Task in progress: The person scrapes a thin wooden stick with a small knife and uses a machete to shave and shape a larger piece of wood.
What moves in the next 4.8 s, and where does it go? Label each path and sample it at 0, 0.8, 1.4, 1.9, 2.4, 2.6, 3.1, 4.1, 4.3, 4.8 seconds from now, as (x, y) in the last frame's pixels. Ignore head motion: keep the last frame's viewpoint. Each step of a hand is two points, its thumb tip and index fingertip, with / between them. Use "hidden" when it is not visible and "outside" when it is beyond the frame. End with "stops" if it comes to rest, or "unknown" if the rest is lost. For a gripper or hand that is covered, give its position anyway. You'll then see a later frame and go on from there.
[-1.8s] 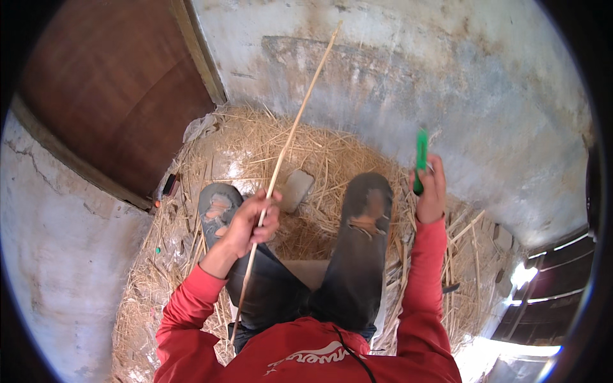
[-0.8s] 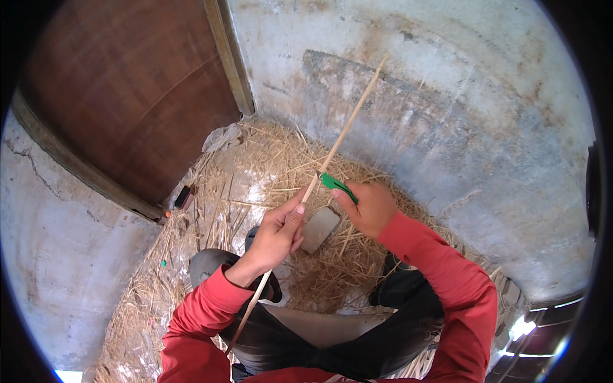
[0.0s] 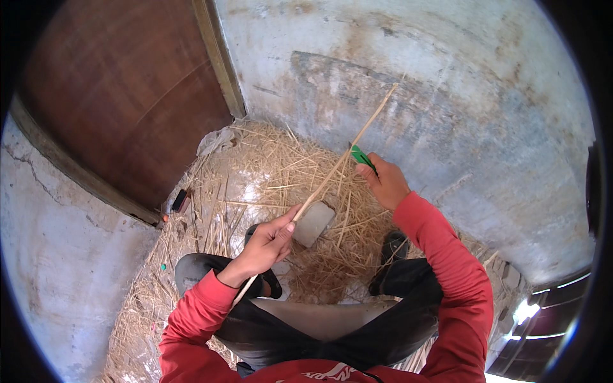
thin wooden stick: (308, 203) (308, 211) (299, 207) (297, 221) (296, 203) (308, 203) (304, 221) (281, 208) (294, 203) (293, 211)
green utility knife: (363, 159) (354, 177) (342, 190) (344, 181) (436, 146) (370, 180) (348, 179) hidden hidden (314, 200)
left hand: (293, 226)/(299, 206) (304, 218)/(313, 209) (298, 216)/(308, 206) (298, 228)/(303, 212) (286, 220)/(301, 211) (302, 211)/(315, 203) (303, 224)/(314, 217) (276, 216)/(294, 216) (280, 209)/(297, 211) (288, 215)/(302, 214)
right hand: (358, 165)/(368, 171) (346, 181)/(357, 192) (335, 196)/(348, 196) (341, 183)/(354, 186) (429, 148)/(428, 156) (364, 185)/(369, 189) (336, 190)/(351, 201) unknown

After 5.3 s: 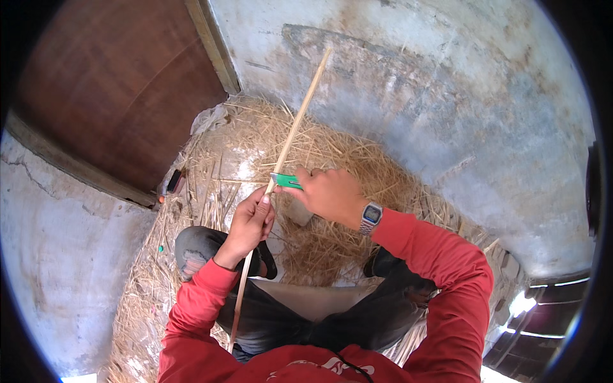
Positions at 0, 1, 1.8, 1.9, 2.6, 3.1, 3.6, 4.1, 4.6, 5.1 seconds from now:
thin wooden stick: (269, 190) (307, 220) (305, 205) (305, 203) (279, 195) (283, 210) (287, 204) (292, 210) (312, 229) (294, 202)
green utility knife: (289, 182) (416, 126) hidden hidden (300, 187) (345, 151) (423, 133) (328, 193) (466, 121) (341, 181)
left hand: (267, 195)/(281, 191) (281, 242)/(296, 240) (283, 228)/(300, 224) (284, 228)/(300, 224) (276, 207)/(288, 203) (277, 220)/(287, 220) (274, 221)/(289, 228) (290, 216)/(304, 214) (281, 247)/(297, 249) (288, 211)/(303, 196)
right hand: (290, 191)/(308, 180) (408, 127)/(413, 142) (436, 265)/(432, 274) (443, 258)/(444, 266) (295, 198)/(307, 196) (332, 160)/(346, 169) (412, 135)/(414, 147) (321, 203)/(335, 204) (449, 123)/(450, 135) (335, 187)/(351, 195)

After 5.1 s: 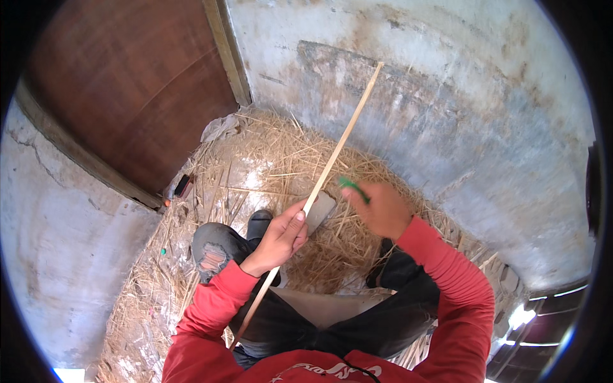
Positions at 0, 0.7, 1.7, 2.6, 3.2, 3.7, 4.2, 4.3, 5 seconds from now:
thin wooden stick: (307, 206) (306, 231) (294, 201) (303, 218) (299, 212) (304, 213) (288, 219) (283, 206) (300, 209)
green utility knife: (352, 188) hidden (334, 200) (387, 131) (406, 139) (336, 191) (406, 146) (420, 136) (319, 210)
left hand: (302, 213)/(316, 201) (295, 242)/(311, 240) (292, 209)/(304, 200) (296, 227)/(311, 223) (291, 221)/(304, 215) (301, 218)/(309, 226) (271, 240)/(280, 252) (276, 222)/(291, 231) (294, 221)/(304, 205)
right hand: (348, 192)/(360, 201) (406, 131)/(408, 146) (327, 206)/(339, 211) (384, 132)/(389, 144) (400, 145)/(402, 158) (327, 201)/(344, 206) (437, 140)/(434, 154) (416, 143)/(413, 153) (314, 216)/(332, 219)

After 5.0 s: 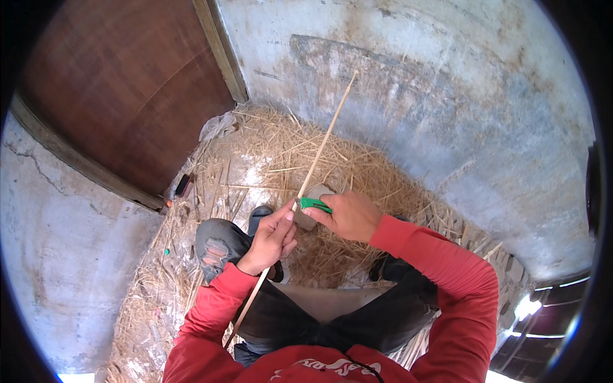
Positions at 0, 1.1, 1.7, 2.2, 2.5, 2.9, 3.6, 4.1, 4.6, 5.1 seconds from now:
thin wooden stick: (296, 204) (305, 218) (323, 213) (301, 201) (297, 198) (310, 236) (310, 204) (308, 206) (309, 201) (306, 218)
green utility knife: (315, 204) (396, 137) (384, 132) (317, 209) (315, 205) (461, 93) (329, 202) (433, 136) (334, 203) (325, 212)
left hand: (290, 215)/(300, 199) (288, 241)/(300, 223) (297, 253)/(310, 238) (294, 228)/(300, 210) (290, 226)/(296, 207) (285, 270)/(293, 249) (301, 234)/(306, 215) (286, 251)/(299, 235) (303, 233)/(307, 206) (300, 248)/(305, 222)
right hand: (310, 210)/(329, 212) (378, 139)/(374, 147) (368, 133)/(368, 149) (312, 214)/(323, 215) (309, 212)/(328, 211) (440, 102)/(442, 116) (324, 207)/(345, 213) (428, 142)/(425, 153) (328, 211)/(344, 217) (325, 213)/(331, 212)

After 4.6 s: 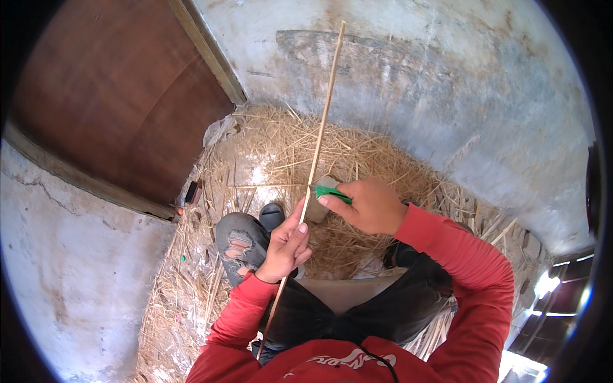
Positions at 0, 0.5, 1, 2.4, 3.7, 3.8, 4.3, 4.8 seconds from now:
thin wooden stick: (308, 193) (308, 210) (315, 219) (313, 211) (337, 220) (336, 220) (309, 212) (327, 204)
green utility knife: (332, 193) (327, 203) (415, 118) (341, 174) (411, 124) (419, 124) (431, 126) (360, 142)
left hand: (304, 226)/(307, 199) (304, 242)/(307, 215) (283, 289)/(291, 263) (315, 227)/(312, 205) (323, 250)/(327, 230) (322, 250)/(325, 231) (309, 223)/(321, 211) (320, 223)/(332, 208)
right hand: (326, 202)/(345, 206) (326, 204)/(334, 203) (412, 121)/(414, 141) (338, 179)/(354, 185) (397, 130)/(401, 139) (406, 127)/(409, 137) (416, 128)/(419, 125) (336, 157)/(347, 164)

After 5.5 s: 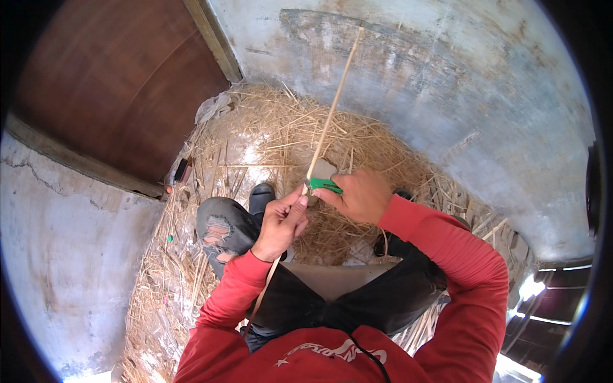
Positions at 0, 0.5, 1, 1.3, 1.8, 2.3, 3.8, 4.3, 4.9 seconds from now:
thin wooden stick: (307, 182) (308, 194) (308, 193) (308, 220) (324, 252) (326, 274) (336, 269) (341, 264) (348, 258)
green utility knife: (326, 185) (407, 109) (329, 192) (369, 124) (511, 171) (412, 263) (375, 252) (375, 251) (387, 254)
left hand: (304, 200)/(313, 184) (303, 223)/(311, 206) (308, 211)/(310, 194) (304, 245)/(305, 233) (290, 293)/(289, 275) (299, 297)/(302, 280) (314, 287)/(314, 271) (316, 285)/(317, 276) (316, 282)/(314, 277)
right hand: (322, 187)/(347, 191) (404, 116)/(404, 125) (324, 199)/(342, 201) (366, 127)/(379, 143) (523, 164)/(502, 160) (420, 261)/(404, 263) (374, 256)/(373, 254) (374, 254)/(373, 256) (388, 257)/(381, 272)

